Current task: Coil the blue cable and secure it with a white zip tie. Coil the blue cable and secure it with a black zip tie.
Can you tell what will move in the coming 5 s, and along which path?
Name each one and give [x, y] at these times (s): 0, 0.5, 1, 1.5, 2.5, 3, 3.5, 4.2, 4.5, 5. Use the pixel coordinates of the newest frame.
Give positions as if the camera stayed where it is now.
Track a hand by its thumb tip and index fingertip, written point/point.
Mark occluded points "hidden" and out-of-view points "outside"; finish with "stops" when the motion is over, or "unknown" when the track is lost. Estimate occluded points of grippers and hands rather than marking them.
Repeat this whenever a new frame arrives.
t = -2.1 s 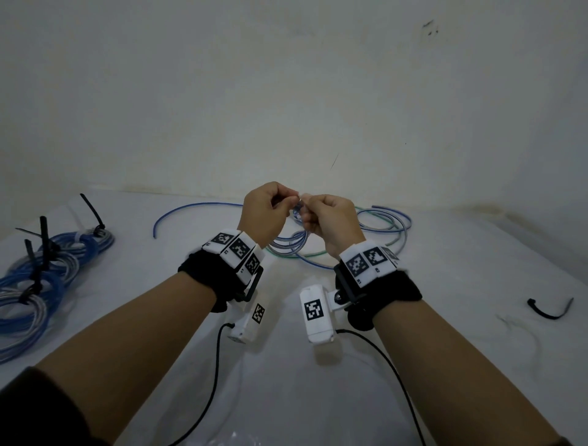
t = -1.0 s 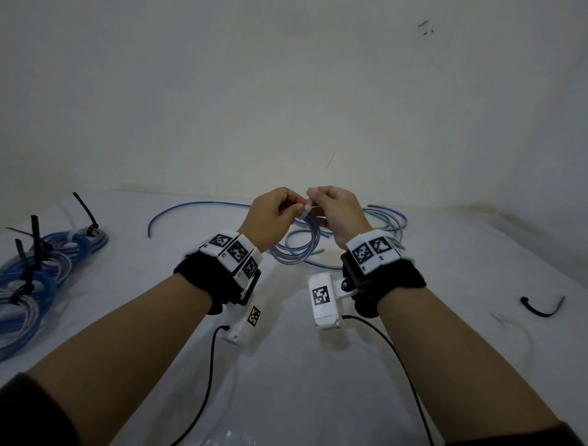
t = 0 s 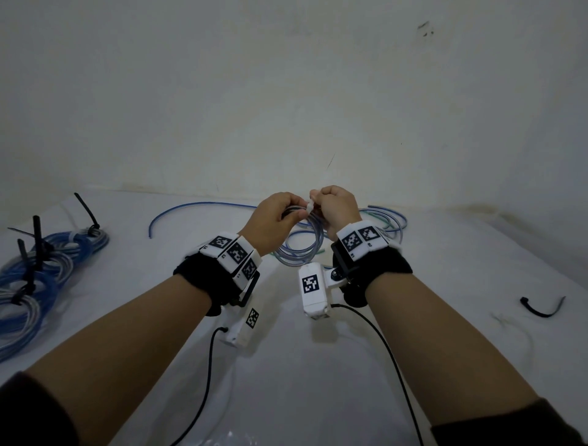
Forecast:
small coiled blue cable: [300, 239] [294, 236] [269, 211] [226, 203] [131, 251] stops
white zip tie: [310, 206] [304, 205] [271, 186] [245, 179] [171, 222] [136, 242] stops
long blue cable: [243, 205] [243, 205] [243, 205] [243, 205] [243, 205] [243, 205] [243, 205] [243, 205] [317, 201] [329, 160]
looped blue cable: [382, 224] [382, 224] [382, 224] [382, 224] [382, 224] [296, 206] [346, 207] [333, 220] [323, 220] [322, 229]
left hand: [303, 208]/[304, 204] [298, 205]/[297, 203] [267, 182]/[271, 179] [209, 184]/[213, 182] [135, 163]/[142, 163] [262, 201]/[263, 204] [310, 228]/[307, 233] [293, 234]/[296, 237] [286, 245]/[288, 247] [287, 186]/[276, 169]
right hand: [307, 195]/[311, 200] [302, 196]/[301, 197] [272, 181]/[277, 190] [247, 185]/[240, 186] [175, 230]/[183, 235] [290, 259]/[304, 257] [322, 232]/[324, 234] [340, 224]/[340, 227] [340, 230]/[341, 228] [349, 189]/[346, 188]

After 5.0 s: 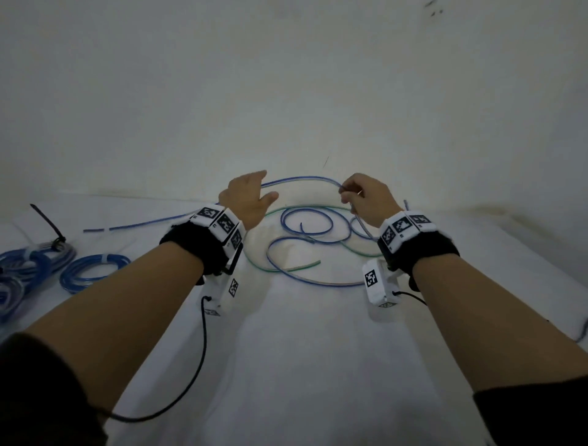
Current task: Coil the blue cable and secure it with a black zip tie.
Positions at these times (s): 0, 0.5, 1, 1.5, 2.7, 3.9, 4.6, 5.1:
long blue cable: [308, 177] [316, 171] [308, 160] [313, 168] [301, 166] [266, 211] [305, 162] [286, 178]
left hand: [273, 192]/[262, 173] [294, 174]/[295, 178] [284, 191]/[284, 208] [263, 239]/[266, 254] [237, 180]/[239, 205] [222, 188]/[234, 191] [220, 164]/[217, 190] [208, 173]/[212, 194]
right hand: [345, 195]/[342, 194] [334, 181]/[333, 153] [335, 181]/[332, 150] [357, 145]/[353, 149] [308, 173]/[306, 184] [267, 221]/[258, 211] [337, 194]/[336, 195] [330, 186]/[320, 198]

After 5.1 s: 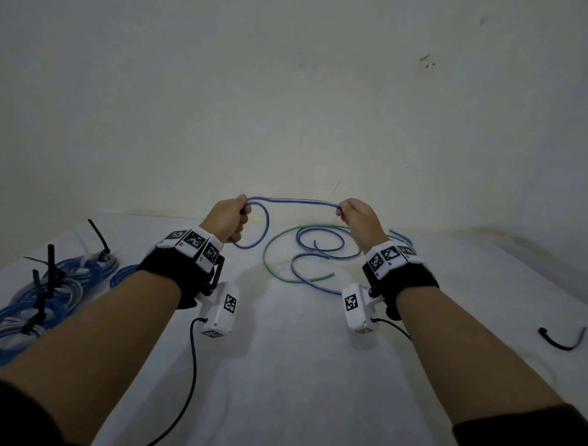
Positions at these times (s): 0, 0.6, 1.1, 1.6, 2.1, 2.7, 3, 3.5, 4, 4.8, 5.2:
long blue cable: [299, 200] [292, 178] [286, 194] [284, 206] [294, 226] [263, 179] [226, 172] [288, 185] [306, 241] [298, 223] [301, 198]
left hand: [243, 194]/[247, 211] [249, 182]/[256, 190] [264, 175]/[274, 178] [290, 201]/[287, 210] [291, 209]/[291, 233] [226, 153]/[242, 168] [196, 159]/[210, 162] [283, 187]/[288, 191] [307, 220]/[308, 236] [290, 193]/[295, 211] [279, 172]/[287, 185]
right hand: [344, 206]/[336, 216] [336, 210]/[330, 210] [319, 227]/[315, 228] [304, 241]/[302, 226] [327, 205]/[324, 206] [315, 226]/[310, 239] [346, 240]/[341, 237] [316, 241]/[315, 243] [337, 197]/[328, 204] [345, 215]/[336, 222] [318, 230]/[322, 229]

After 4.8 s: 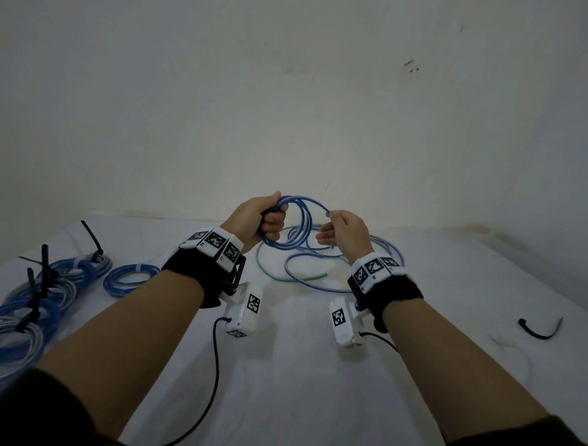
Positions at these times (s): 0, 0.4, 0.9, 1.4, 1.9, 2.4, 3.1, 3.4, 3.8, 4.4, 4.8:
long blue cable: [288, 222] [290, 197] [289, 216] [286, 211] [288, 207] [303, 209] [378, 246] [449, 262] [502, 279] [494, 277] [440, 264]
black zip tie: [541, 337] [541, 337] [541, 337] [541, 337] [541, 337] [541, 337] [541, 337] [541, 337] [541, 337] [531, 330] [483, 259]
left hand: [279, 192]/[284, 209] [268, 172]/[275, 184] [283, 186]/[286, 200] [267, 185]/[280, 194] [278, 185]/[289, 193] [298, 196]/[303, 211] [373, 211]/[381, 230] [436, 234]/[451, 259] [495, 253]/[503, 271] [490, 251]/[496, 269] [434, 242]/[442, 258]
right hand: [333, 213]/[325, 220] [307, 228]/[311, 227] [322, 218]/[333, 185] [313, 234]/[311, 226] [298, 229]/[298, 229] [308, 227]/[305, 233] [388, 218]/[383, 216] [460, 236]/[453, 232] [528, 262]/[512, 270] [536, 338]/[536, 334] [481, 260]/[480, 262]

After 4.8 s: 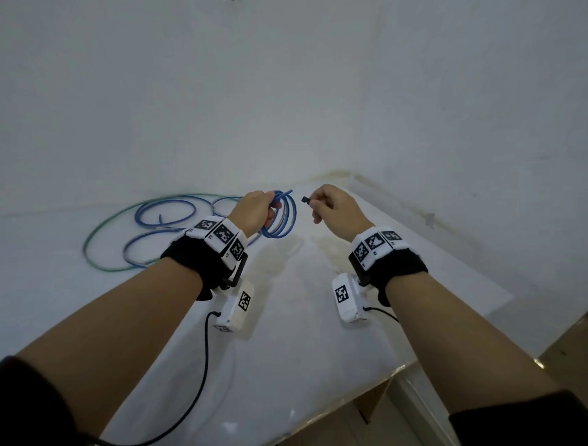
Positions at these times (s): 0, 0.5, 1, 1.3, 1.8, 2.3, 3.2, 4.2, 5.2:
long blue cable: [278, 214] [177, 217] [106, 237] [96, 241] [105, 240] [112, 236] [95, 240] [95, 235] [80, 225]
black zip tie: [310, 201] [202, 213] [130, 202] [114, 202] [103, 184] [109, 196] [103, 188] [95, 182] [73, 202]
left hand: [272, 193]/[277, 208] [162, 185]/[168, 208] [93, 198]/[105, 223] [94, 205]/[94, 232] [103, 205]/[103, 235] [87, 199]/[92, 218] [92, 201]/[97, 220] [89, 192]/[82, 194] [80, 185]/[86, 181]
right hand: [314, 202]/[313, 205] [191, 221]/[186, 222] [121, 220]/[119, 217] [108, 222]/[107, 222] [107, 190]/[132, 172] [121, 199]/[111, 200] [108, 199]/[103, 205] [103, 188]/[100, 194] [91, 195]/[87, 213]

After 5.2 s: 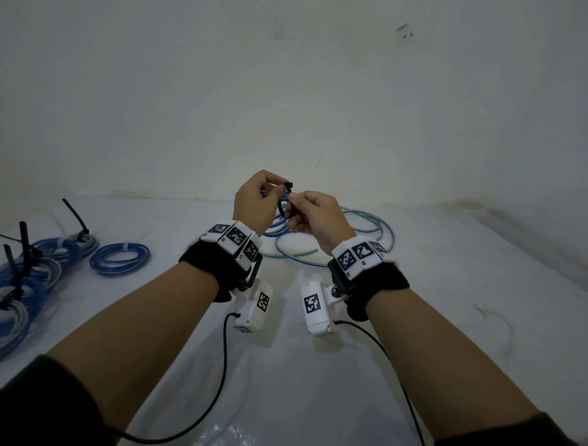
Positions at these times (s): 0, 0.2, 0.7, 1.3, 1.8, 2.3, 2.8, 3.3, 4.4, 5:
long blue cable: [277, 216] [280, 218] [277, 220] [275, 220] [276, 220] [281, 231] [282, 236] [283, 235] [257, 214] [195, 213]
black zip tie: [286, 199] [287, 201] [285, 200] [288, 197] [287, 199] [294, 194] [297, 188] [296, 190] [258, 172] [207, 173]
left hand: [280, 186]/[287, 184] [280, 189]/[287, 186] [277, 187]/[281, 186] [278, 190]/[282, 191] [277, 192]/[280, 192] [283, 193]/[287, 198] [286, 199]/[289, 202] [290, 198]/[288, 196] [247, 186]/[259, 181] [179, 194]/[186, 191]
right hand: [291, 195]/[288, 208] [295, 194]/[293, 207] [289, 197]/[286, 212] [289, 191]/[291, 195] [289, 191]/[290, 190] [301, 176]/[299, 181] [289, 190]/[293, 195] [289, 191]/[286, 199] [265, 189]/[260, 192] [210, 191]/[207, 192]

